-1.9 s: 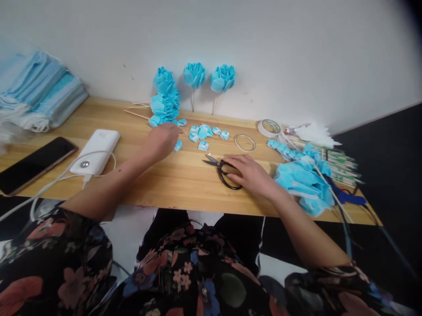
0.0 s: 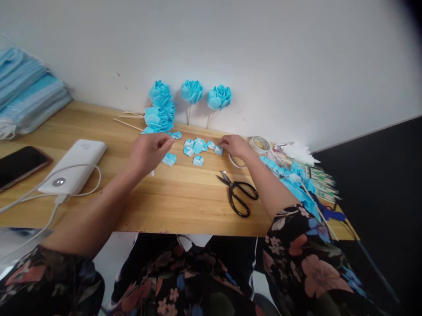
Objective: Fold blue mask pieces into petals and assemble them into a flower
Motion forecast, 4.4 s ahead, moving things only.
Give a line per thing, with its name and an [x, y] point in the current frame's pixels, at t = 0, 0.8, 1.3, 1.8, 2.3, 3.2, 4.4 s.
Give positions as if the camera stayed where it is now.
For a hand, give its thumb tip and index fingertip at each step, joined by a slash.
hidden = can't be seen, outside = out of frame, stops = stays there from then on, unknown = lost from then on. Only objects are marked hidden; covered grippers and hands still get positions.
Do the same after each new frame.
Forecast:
blue mask petal with white tape: [218, 150] [193, 155] [190, 157] [193, 160] [196, 154] [192, 156] [192, 154]
left hand: [172, 140]/[168, 149] [192, 159]/[191, 162] [188, 155]/[185, 159] [189, 159]/[188, 163] [190, 158]/[191, 162] [188, 156]/[187, 160] [187, 157]/[191, 161]
right hand: [223, 146]/[221, 146] [196, 159]/[193, 155] [196, 157]/[195, 163] [195, 163]/[196, 167] [200, 154]/[200, 159] [196, 157]/[194, 162] [195, 158]/[194, 161]

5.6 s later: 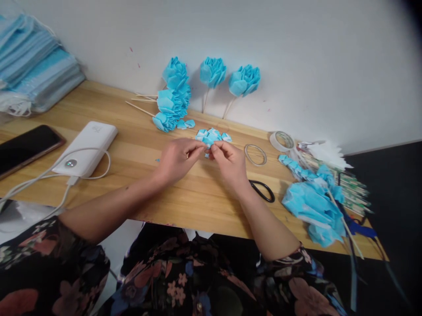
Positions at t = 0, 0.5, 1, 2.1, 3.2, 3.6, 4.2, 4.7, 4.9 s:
blue mask petal with white tape: [208, 145] [208, 144] [209, 146] [205, 143] [218, 135] [214, 136] [212, 140] [208, 143] [207, 143]
left hand: [201, 148]/[205, 153] [202, 149]/[204, 156] [202, 149]/[205, 155] [201, 148]/[202, 152] [187, 132]/[185, 137] [151, 150]/[153, 153] [167, 144]/[168, 142] [200, 144]/[197, 145] [199, 145]/[195, 148]
right hand: [212, 147]/[207, 153] [209, 148]/[208, 152] [212, 146]/[209, 154] [210, 151]/[201, 152] [225, 138]/[220, 142] [220, 139]/[217, 144] [213, 145]/[209, 151] stops

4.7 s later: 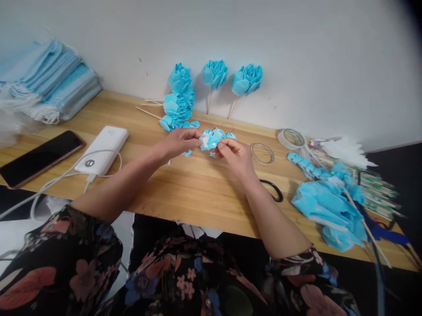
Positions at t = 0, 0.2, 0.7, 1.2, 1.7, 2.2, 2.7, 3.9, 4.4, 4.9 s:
left hand: [203, 143]/[201, 145] [202, 145]/[199, 147] [205, 143]/[200, 147] [202, 141]/[202, 145] [201, 144]/[197, 151] [203, 149]/[200, 151] [204, 149]/[200, 150] [204, 150]/[201, 154] [203, 149]/[200, 152] [202, 148]/[198, 149]
right hand: [217, 144]/[216, 152] [217, 143]/[215, 151] [207, 149]/[211, 151] [209, 154]/[217, 158] [212, 152]/[218, 156] [213, 151]/[217, 155] [212, 151]/[210, 156] [211, 152]/[208, 155] [214, 151]/[209, 152] [213, 148]/[212, 150]

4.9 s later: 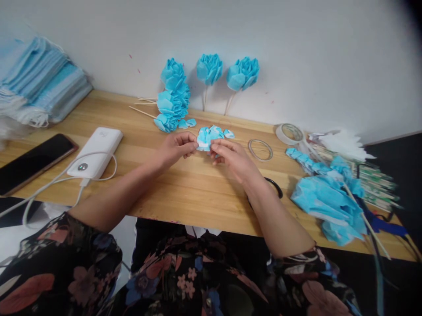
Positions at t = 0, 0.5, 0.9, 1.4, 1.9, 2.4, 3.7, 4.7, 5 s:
left hand: [199, 147]/[195, 148] [197, 140]/[194, 140] [203, 149]/[202, 147] [201, 148]/[200, 149] [198, 149]/[200, 151] [200, 148]/[202, 149] [199, 137]/[195, 146] [202, 149]/[197, 150] [200, 141]/[196, 149]
right hand: [209, 146]/[209, 149] [212, 144]/[214, 152] [208, 147]/[210, 154] [207, 149]/[208, 156] [206, 149]/[208, 156] [207, 148]/[209, 155] [208, 147]/[212, 155] [206, 149]/[213, 154] [208, 148]/[216, 154]

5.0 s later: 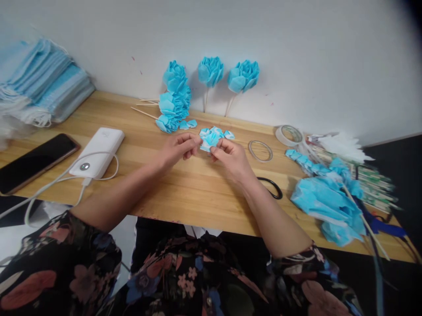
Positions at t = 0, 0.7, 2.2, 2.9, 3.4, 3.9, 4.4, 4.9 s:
left hand: [201, 142]/[197, 149] [203, 147]/[197, 149] [203, 149]/[200, 153] [203, 149]/[199, 154] [202, 148]/[199, 152] [203, 147]/[200, 151] [203, 150]/[200, 151] [204, 151]/[200, 152]
right hand: [209, 149]/[217, 155] [210, 150]/[207, 154] [206, 152]/[205, 156] stops

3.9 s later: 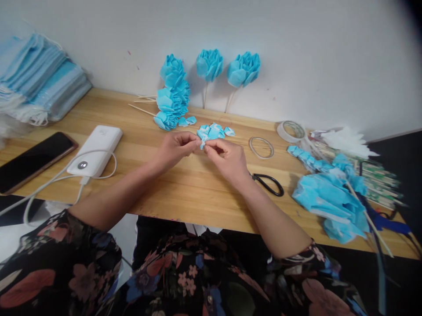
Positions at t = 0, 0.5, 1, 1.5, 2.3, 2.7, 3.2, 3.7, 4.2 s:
right hand: [206, 148]/[202, 150] [207, 147]/[202, 152] [206, 147]/[203, 152] [209, 145]/[203, 149] [212, 141]/[213, 144] [207, 146]/[212, 152] [208, 145]/[214, 153] [207, 146]/[214, 154] [207, 148]/[213, 156]

